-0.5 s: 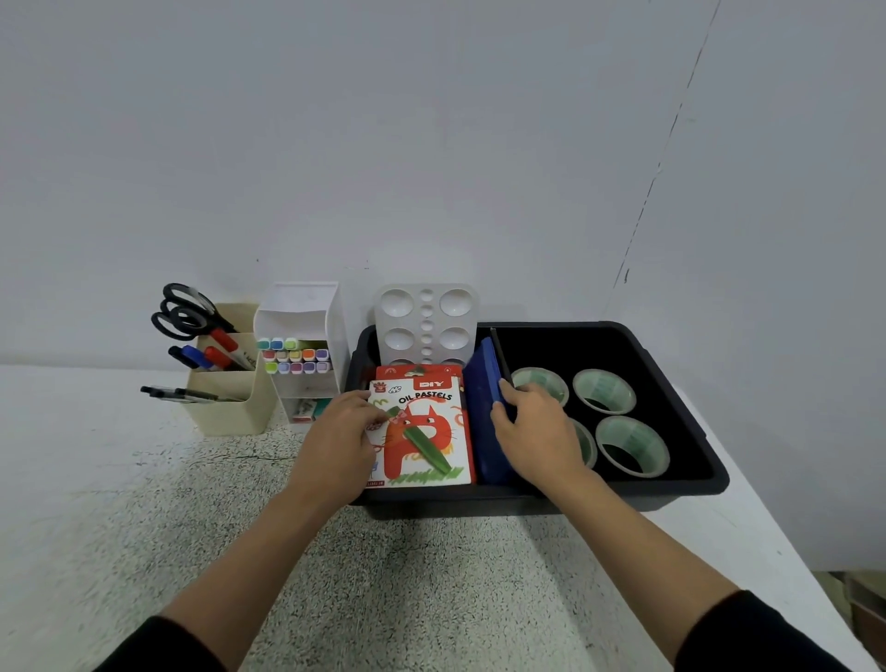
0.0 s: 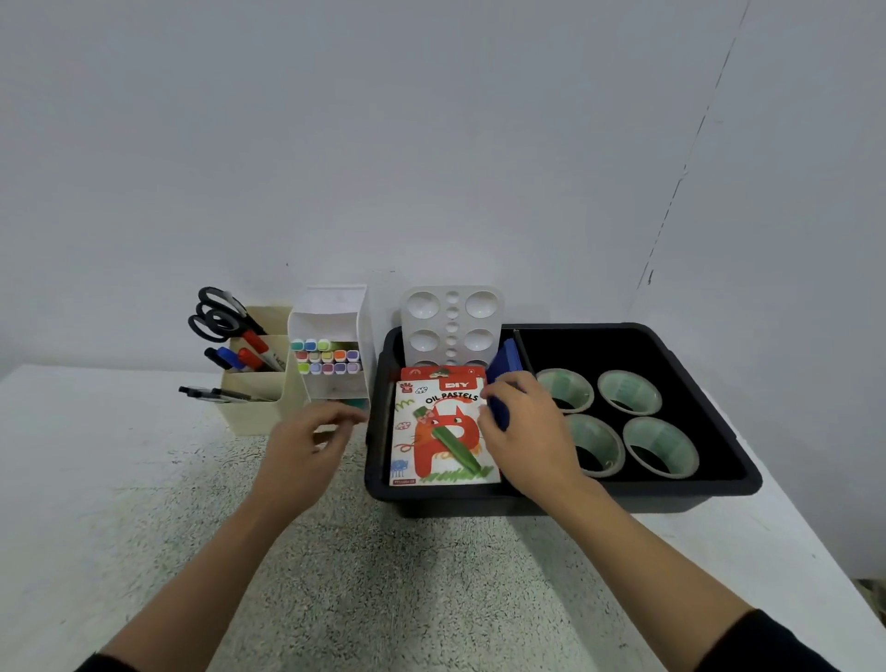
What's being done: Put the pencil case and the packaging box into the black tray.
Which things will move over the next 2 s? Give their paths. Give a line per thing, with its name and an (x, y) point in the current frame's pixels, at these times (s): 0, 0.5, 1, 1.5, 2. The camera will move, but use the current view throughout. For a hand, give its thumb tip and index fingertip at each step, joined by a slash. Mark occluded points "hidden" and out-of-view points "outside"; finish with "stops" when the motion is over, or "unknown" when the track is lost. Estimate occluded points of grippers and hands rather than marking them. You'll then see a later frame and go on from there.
left hand: (345, 421)/(365, 416) (279, 338)/(302, 344) (286, 366)/(302, 362) (237, 399)/(217, 393) (248, 395)/(240, 379)
right hand: (482, 405)/(483, 392) (349, 364)/(354, 338) (359, 368)/(359, 346) (364, 411)/(378, 379) (367, 409)/(382, 376)

